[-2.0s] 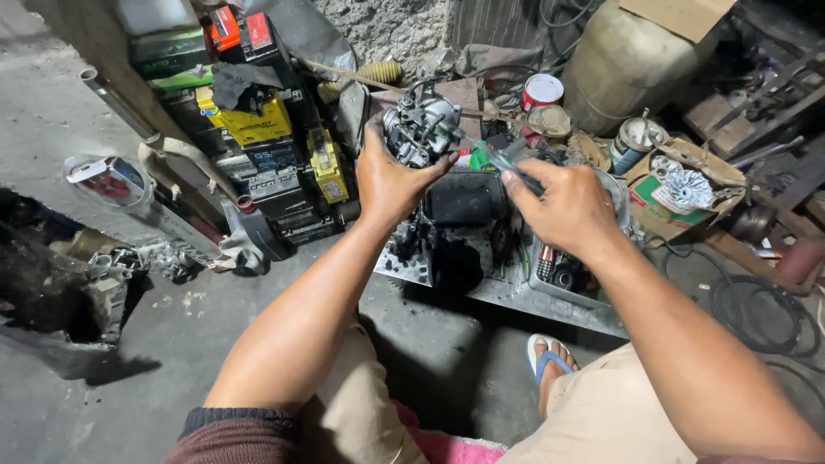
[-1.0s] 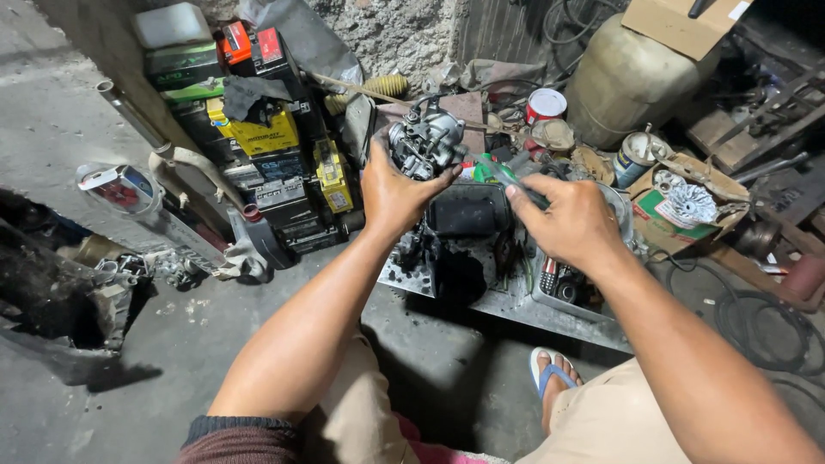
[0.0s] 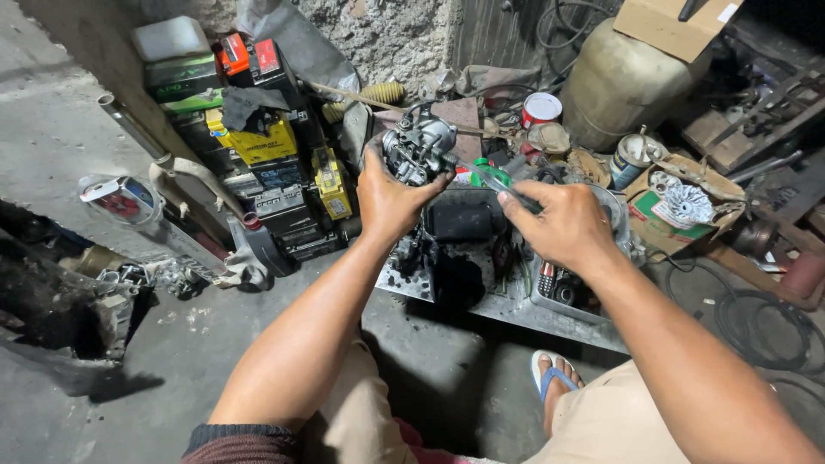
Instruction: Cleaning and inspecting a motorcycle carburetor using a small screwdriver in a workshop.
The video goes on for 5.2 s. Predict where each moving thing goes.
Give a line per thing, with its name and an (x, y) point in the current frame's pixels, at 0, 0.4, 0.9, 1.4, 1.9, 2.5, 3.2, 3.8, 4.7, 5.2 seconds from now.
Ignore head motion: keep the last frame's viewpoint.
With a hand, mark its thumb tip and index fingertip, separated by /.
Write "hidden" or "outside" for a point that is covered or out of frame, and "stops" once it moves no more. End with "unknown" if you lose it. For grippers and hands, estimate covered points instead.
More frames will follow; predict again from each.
silver metal carburetor: (419, 147) (418, 144) (415, 146) (412, 142) (415, 142) (413, 141) (414, 142) (420, 142) (431, 152) (434, 156)
green and clear toothbrush: (491, 182) (492, 173) (491, 172) (492, 167) (490, 168) (488, 168) (493, 165) (493, 162) (500, 172) (496, 178)
left hand: (447, 177)/(386, 136) (447, 178)/(386, 137) (446, 177)/(385, 136) (442, 173)/(382, 137) (445, 172)/(384, 133) (444, 166)/(382, 130) (445, 171)/(383, 134) (448, 171)/(386, 129) (453, 186)/(397, 139) (455, 188)/(402, 143)
right hand: (513, 204)/(513, 198) (512, 199)/(513, 197) (516, 199)/(515, 194) (514, 192)/(515, 191) (512, 195)/(512, 189) (507, 187)/(511, 182) (511, 185)/(512, 182) (511, 184)/(511, 184) (511, 190)/(511, 189) (510, 194)/(511, 192)

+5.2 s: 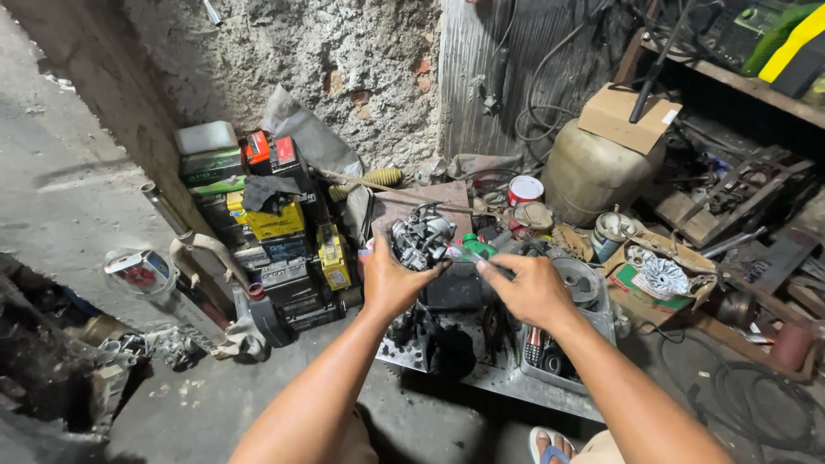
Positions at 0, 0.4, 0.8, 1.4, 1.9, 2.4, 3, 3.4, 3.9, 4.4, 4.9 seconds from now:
silver metal carburetor: (421, 238) (425, 239) (422, 243) (422, 246) (410, 247) (411, 248) (423, 250) (421, 256) (413, 251) stops
green and clear toothbrush: (474, 256) (483, 249) (474, 259) (475, 255) (464, 259) (463, 260) (468, 264) stops
left hand: (439, 265)/(394, 228) (443, 267)/(395, 237) (444, 271)/(397, 240) (443, 279)/(396, 247) (430, 278)/(382, 238) (432, 280)/(388, 242) (438, 280)/(398, 242) (436, 287)/(395, 247) (435, 276)/(394, 227) stops
right hand: (486, 270)/(488, 268) (492, 268)/(493, 265) (487, 272)/(486, 271) (486, 271)/(488, 269) (485, 273)/(484, 269) (476, 271)/(480, 268) (477, 272)/(476, 265) (478, 285)/(476, 276) (478, 284)/(474, 278) (479, 286)/(479, 279) (481, 279)/(479, 273)

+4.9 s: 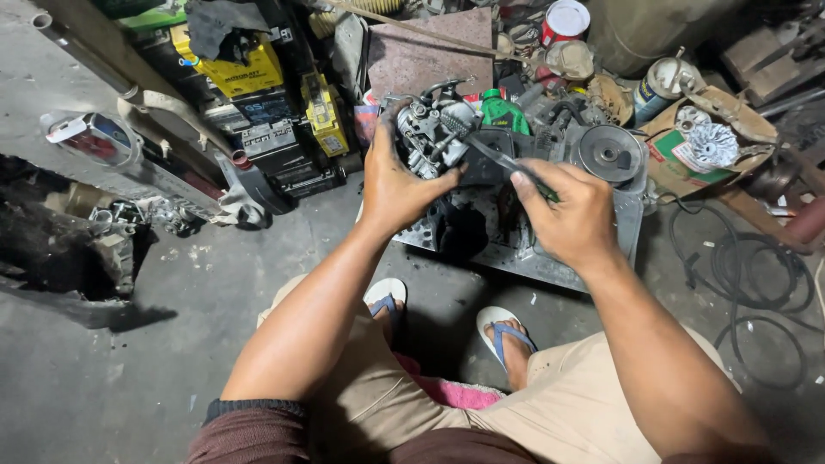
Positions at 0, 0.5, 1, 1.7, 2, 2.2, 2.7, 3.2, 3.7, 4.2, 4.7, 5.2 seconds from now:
silver metal carburetor: (434, 131) (439, 138) (445, 141) (437, 137) (441, 139) (457, 148) (483, 192) (484, 171) (505, 146) (485, 147) (466, 146) (438, 144)
green and clear toothbrush: (503, 160) (506, 151) (503, 163) (511, 153) (516, 153) (531, 139) (505, 148) (545, 128) (631, 102) (582, 108) (547, 110) (535, 123)
left hand: (461, 169)/(404, 98) (466, 178)/(409, 101) (466, 184)/(414, 107) (468, 175)/(404, 99) (465, 182)/(408, 108) (472, 197)/(424, 110) (471, 238)/(469, 140) (500, 225)/(457, 113) (501, 192)/(484, 155) (505, 201)/(448, 114) (496, 193)/(446, 122) (456, 146)/(419, 126)
right hand: (519, 175)/(517, 167) (521, 168)/(516, 161) (516, 185)/(517, 168) (527, 178)/(529, 163) (530, 175)/(535, 163) (537, 169)/(550, 152) (517, 171)/(522, 160) (537, 155)/(539, 166) (554, 139)/(556, 147) (542, 143)/(539, 160) (517, 162)/(517, 171) (534, 147)/(528, 152)

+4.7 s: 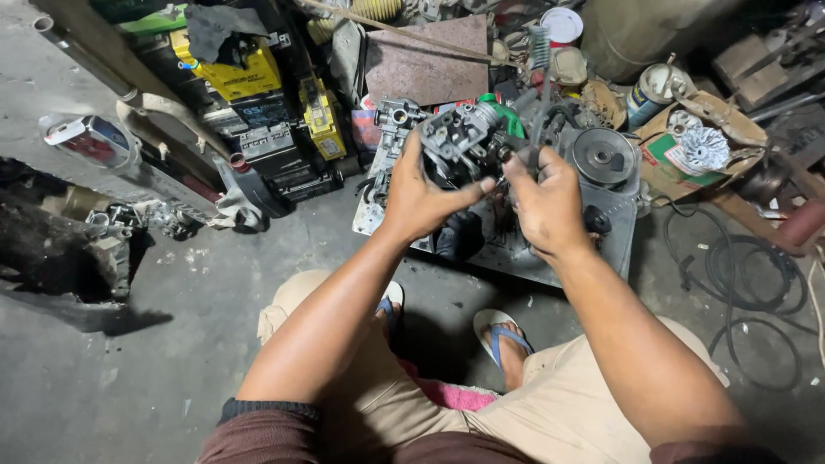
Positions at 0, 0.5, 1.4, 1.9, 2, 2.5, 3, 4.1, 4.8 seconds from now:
silver metal carburetor: (462, 144) (435, 143) (416, 130) (414, 120) (421, 126) (433, 134) (431, 134) (440, 140) (449, 142)
green and clear toothbrush: (541, 110) (530, 123) (512, 116) (507, 141) (504, 139) (517, 127) (521, 128) (517, 138) (531, 132)
left hand: (491, 189)/(443, 120) (452, 144)/(416, 126) (419, 142)/(395, 117) (430, 141)/(393, 106) (438, 149)/(400, 106) (443, 170)/(405, 102) (445, 172)/(408, 101) (450, 183)/(416, 106) (456, 191)/(430, 103)
right hand: (512, 160)/(512, 169) (529, 146)/(523, 152) (528, 135)/(524, 137) (531, 160)/(530, 160) (526, 158)/(525, 159) (537, 145)/(535, 151) (546, 147)/(548, 151) (539, 154)/(544, 156) (555, 148)/(555, 153)

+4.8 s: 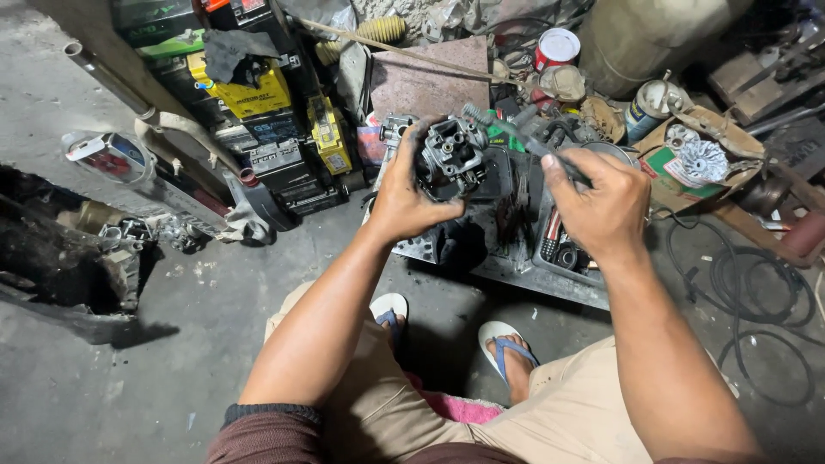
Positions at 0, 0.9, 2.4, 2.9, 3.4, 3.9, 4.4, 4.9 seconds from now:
silver metal carburetor: (451, 155) (423, 136) (423, 144) (421, 147) (423, 152) (430, 154) (438, 160) (444, 169)
green and clear toothbrush: (530, 144) (514, 150) (531, 145) (519, 154) (523, 155) (527, 155) (521, 158) (526, 167)
left hand: (459, 201)/(433, 118) (424, 152)/(394, 122) (380, 114)/(418, 116) (386, 118)/(420, 126) (391, 119)/(421, 130) (402, 127)/(414, 132) (412, 148)/(406, 141) (422, 151)/(411, 139)
right hand: (553, 159)/(553, 163) (537, 165)/(540, 163) (550, 161)/(556, 159) (541, 168)/(546, 163) (544, 169)/(543, 167) (544, 165)/(549, 164) (548, 167)/(557, 162) (538, 172)/(564, 179)

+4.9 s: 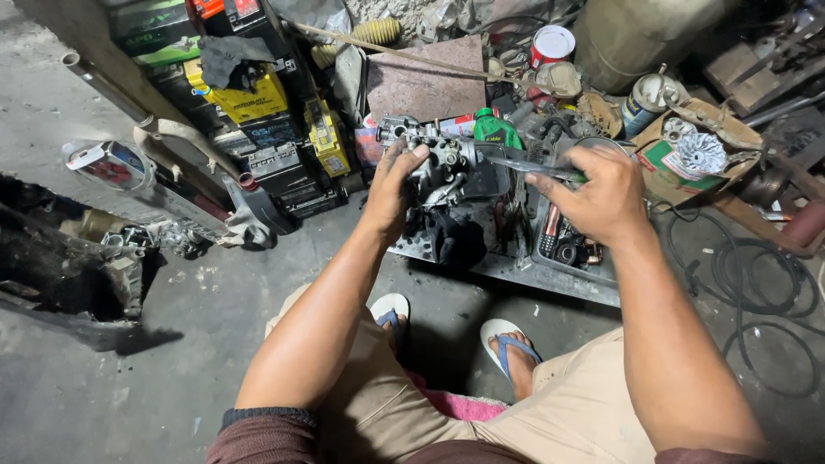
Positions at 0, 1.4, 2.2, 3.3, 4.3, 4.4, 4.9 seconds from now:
silver metal carburetor: (440, 169) (434, 165) (437, 166) (442, 169) (429, 154) stops
green and clear toothbrush: (521, 165) (533, 154) (533, 153) (533, 151) (525, 145) (536, 140) (512, 159)
left hand: (417, 152)/(407, 140) (414, 152)/(408, 140) (421, 153)/(413, 141) (424, 155)/(412, 142) (432, 144)/(404, 131) (430, 148)/(410, 135) (402, 137)/(401, 135)
right hand: (533, 170)/(559, 176) (559, 160)/(566, 158) (556, 161)/(564, 155) (558, 157)/(555, 157) (550, 156)/(548, 160) (553, 156)/(552, 151) (531, 178)/(528, 163)

